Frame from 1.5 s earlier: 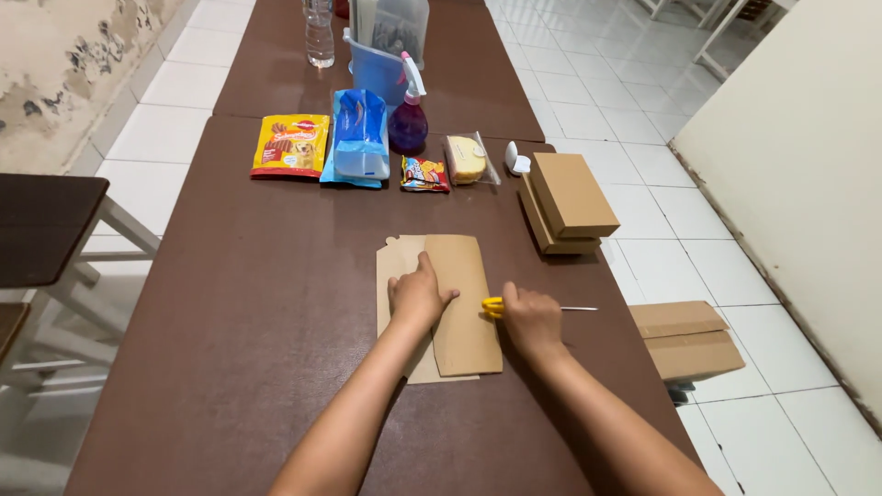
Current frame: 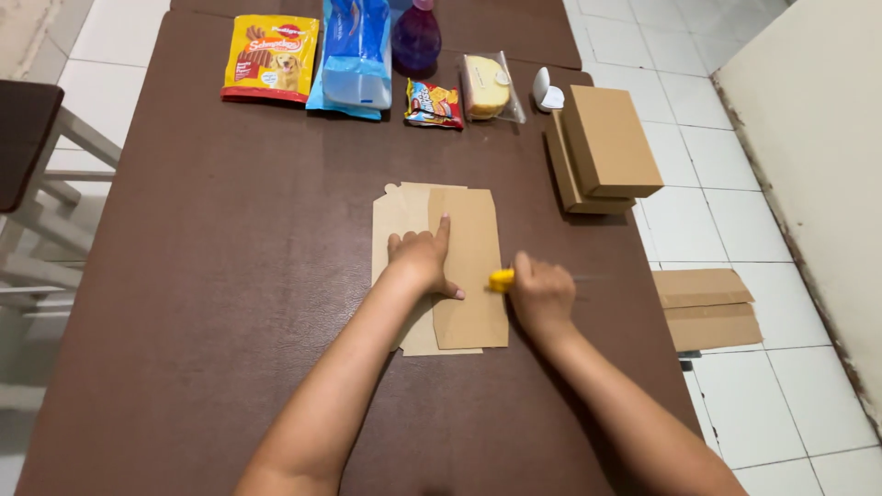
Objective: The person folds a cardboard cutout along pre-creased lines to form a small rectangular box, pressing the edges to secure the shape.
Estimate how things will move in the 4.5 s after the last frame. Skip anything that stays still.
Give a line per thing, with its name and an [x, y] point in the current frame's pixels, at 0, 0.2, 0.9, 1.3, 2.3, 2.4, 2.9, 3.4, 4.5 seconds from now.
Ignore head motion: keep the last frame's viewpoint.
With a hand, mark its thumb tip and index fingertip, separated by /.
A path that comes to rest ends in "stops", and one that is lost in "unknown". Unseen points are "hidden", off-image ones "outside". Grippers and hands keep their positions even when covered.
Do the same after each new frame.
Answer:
flat brown cardboard box cutout: [441, 269] [442, 271] [444, 274] [447, 284] [477, 339] [477, 339] [452, 303] [488, 378] [484, 373]
yellow-handled scissors: [511, 280] [503, 216] [514, 310] [548, 307] [598, 298] [592, 296] [575, 288] [556, 295] [549, 284]
left hand: [463, 304]/[444, 215] [462, 305]/[443, 216] [459, 306]/[444, 220] [465, 288]/[418, 258] [491, 388]/[484, 335] [494, 309]/[496, 262] [488, 228]/[478, 204] [508, 273]/[503, 263] [504, 277]/[505, 238]
right hand: [524, 270]/[523, 277] [516, 211]/[514, 213] [524, 304]/[529, 309] [545, 309]/[555, 302] [591, 301]/[606, 275] [586, 299]/[594, 277] [573, 293]/[580, 260] [548, 300]/[558, 264] [541, 288]/[556, 279]

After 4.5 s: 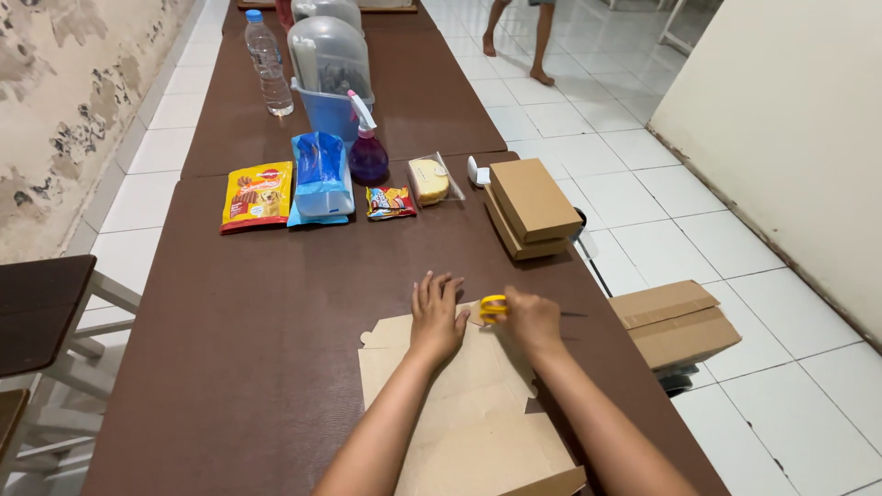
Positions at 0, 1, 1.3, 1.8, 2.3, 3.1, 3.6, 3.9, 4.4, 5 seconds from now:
flat brown cardboard box cutout: [460, 397] [454, 406] [455, 406] [457, 411] [440, 382] [436, 389] [430, 381] stops
yellow-handled scissors: [503, 309] [481, 303] [481, 280] [487, 313] [519, 332] [473, 387] [480, 334] [466, 296] [482, 333] [465, 288]
left hand: [465, 311]/[458, 278] [459, 305]/[455, 271] [459, 306]/[454, 273] [463, 309]/[454, 294] [449, 284]/[444, 267] [447, 301]/[446, 282] [447, 313]/[436, 268] stops
right hand: [498, 314]/[507, 303] [493, 296]/[493, 299] [495, 273]/[494, 275] [490, 317]/[495, 304] [505, 339]/[510, 341] [475, 397]/[468, 362] [491, 320]/[491, 328] [476, 286]/[477, 289] [489, 329]/[492, 327] [474, 279]/[474, 280]

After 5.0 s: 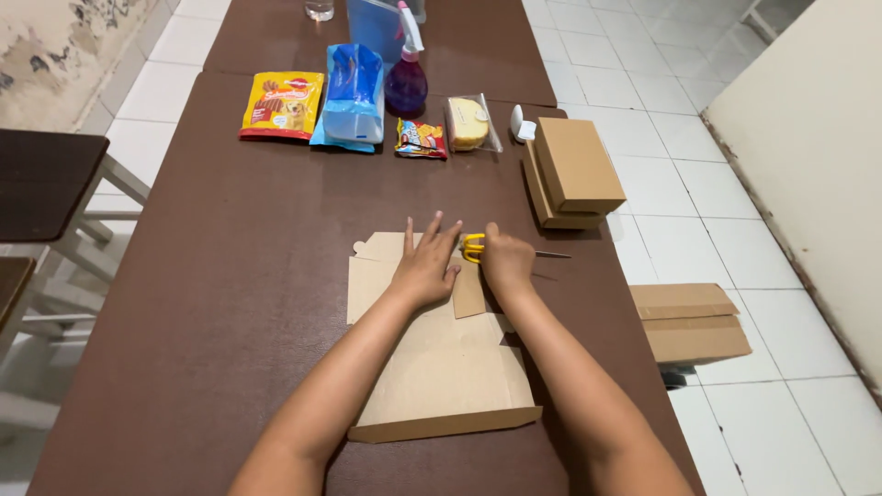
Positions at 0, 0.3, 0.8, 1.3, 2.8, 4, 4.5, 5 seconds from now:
flat brown cardboard box cutout: [434, 333] [434, 334] [429, 331] [422, 304] stops
yellow-handled scissors: [481, 248] [485, 282] [500, 303] [497, 313] [503, 333] stops
left hand: [455, 268]/[456, 222] [456, 271]/[456, 239] [463, 283]/[462, 241] [473, 297]/[476, 267] [482, 315]/[478, 308] unknown
right hand: [493, 241]/[493, 241] [492, 281]/[499, 279] [490, 303]/[510, 293] [489, 319]/[504, 303] [594, 399]/[591, 381] [532, 290]/[532, 282] stops

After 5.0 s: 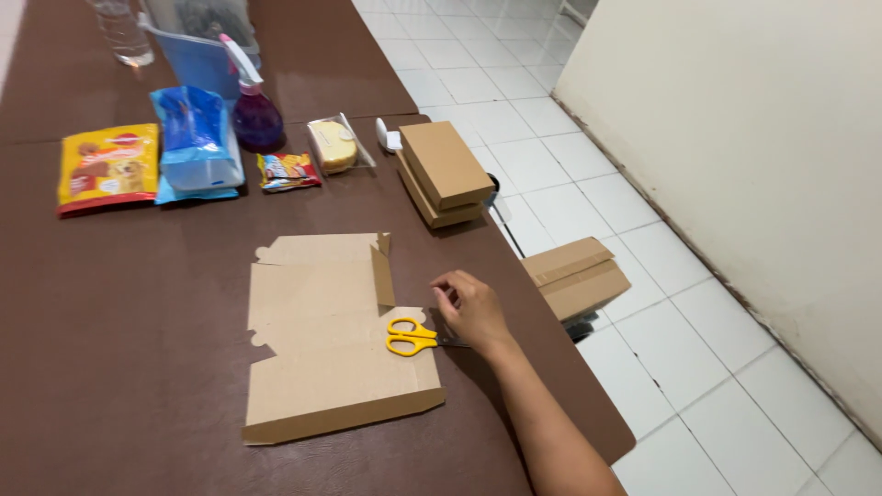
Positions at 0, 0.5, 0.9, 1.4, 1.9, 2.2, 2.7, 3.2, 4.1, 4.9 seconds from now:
yellow-handled scissors: [430, 339] [430, 339] [430, 339] [430, 339] [430, 339] [430, 339] [430, 339] [410, 345] [427, 300] [406, 328]
small white earbud: hidden [418, 321] [426, 308] [436, 296] [469, 283] stops
right hand: [438, 291]/[436, 286] [434, 323]/[425, 288] [427, 326]/[429, 298] [439, 306]/[441, 292] [469, 290]/[476, 283] [468, 290]/[475, 282] [454, 297]/[461, 281] [402, 372]/[410, 333] [417, 315]/[422, 299] [396, 338]/[397, 298]

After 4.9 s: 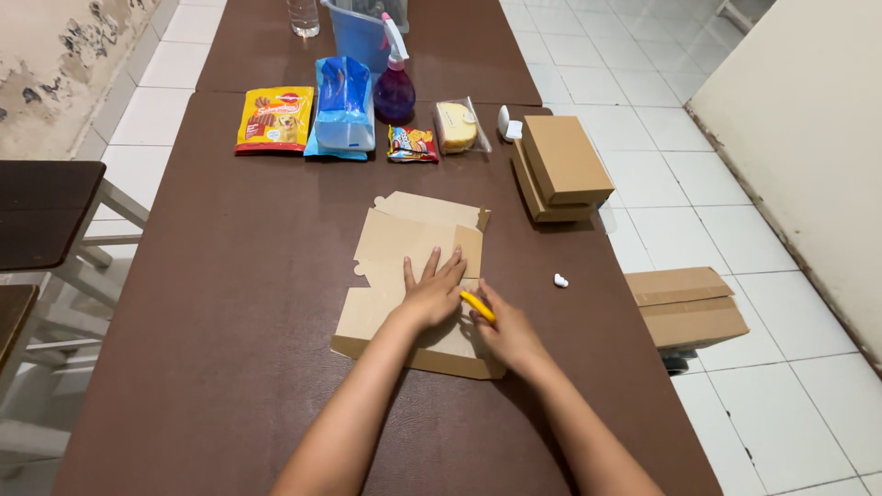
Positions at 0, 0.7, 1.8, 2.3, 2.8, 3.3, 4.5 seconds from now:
yellow-handled scissors: [482, 310] [480, 309] [487, 270] [483, 261] [491, 295] [522, 300] [521, 311]
left hand: [460, 290]/[462, 258] [464, 289]/[463, 257] [461, 289]/[461, 255] [460, 289]/[460, 254] [461, 292]/[461, 256] [468, 281]/[467, 245] [458, 348]/[455, 347]
right hand: [476, 315]/[483, 278] [483, 318]/[485, 280] [494, 265]/[497, 263] [493, 254]/[494, 257] [493, 298]/[501, 288] [511, 299]/[522, 287] [505, 317]/[511, 321]

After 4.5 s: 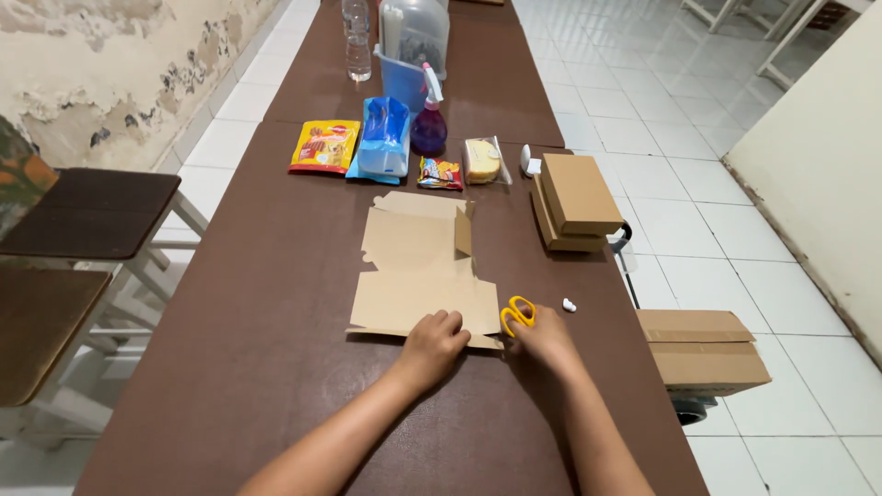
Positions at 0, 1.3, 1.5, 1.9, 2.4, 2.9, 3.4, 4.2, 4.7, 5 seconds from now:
yellow-handled scissors: [525, 320] [493, 323] [479, 339] [471, 355] [507, 287] [482, 270] [485, 275] [480, 258] [487, 316] [512, 339]
left hand: [460, 343]/[458, 342] [472, 344]/[471, 304] [454, 323]/[453, 285] [471, 276]/[464, 246] [462, 276]/[453, 251] [459, 270]/[452, 245] [458, 272]/[454, 247] [457, 272]/[453, 248] [455, 282]/[455, 256] [460, 331]/[464, 297]
right hand: [507, 319]/[514, 326] [482, 330]/[482, 304] [475, 347]/[474, 300] [472, 359]/[467, 308] [495, 295]/[507, 284] [492, 264]/[493, 269] [492, 272]/[495, 270] [491, 250]/[492, 251] [498, 313]/[498, 310] [499, 340]/[513, 327]

